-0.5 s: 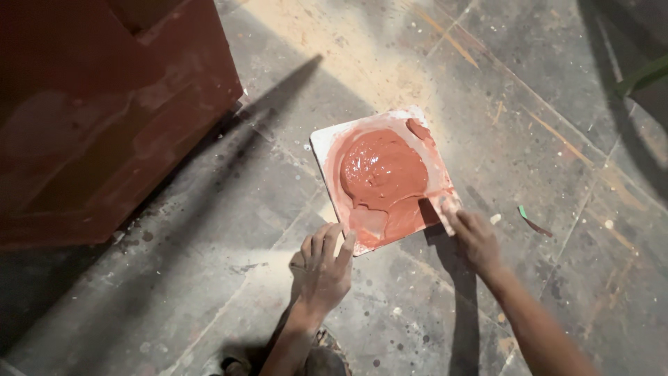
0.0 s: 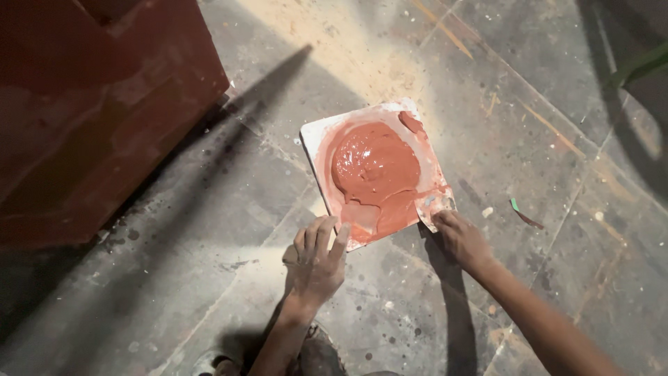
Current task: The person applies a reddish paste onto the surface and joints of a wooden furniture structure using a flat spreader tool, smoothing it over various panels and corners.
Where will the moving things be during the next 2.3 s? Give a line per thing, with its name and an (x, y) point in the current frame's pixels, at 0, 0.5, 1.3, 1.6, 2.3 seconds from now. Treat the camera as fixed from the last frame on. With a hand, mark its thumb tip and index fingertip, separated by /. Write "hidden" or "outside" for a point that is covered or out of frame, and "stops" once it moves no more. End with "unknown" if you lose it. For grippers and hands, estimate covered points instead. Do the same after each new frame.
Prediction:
flat putty spreader: (434, 208) (443, 189) (391, 222) (389, 219) (363, 242)
right hand: (445, 234)/(435, 221) (459, 197)/(448, 185) (414, 233)/(394, 209) (412, 232)/(392, 212) (377, 265)/(368, 242)

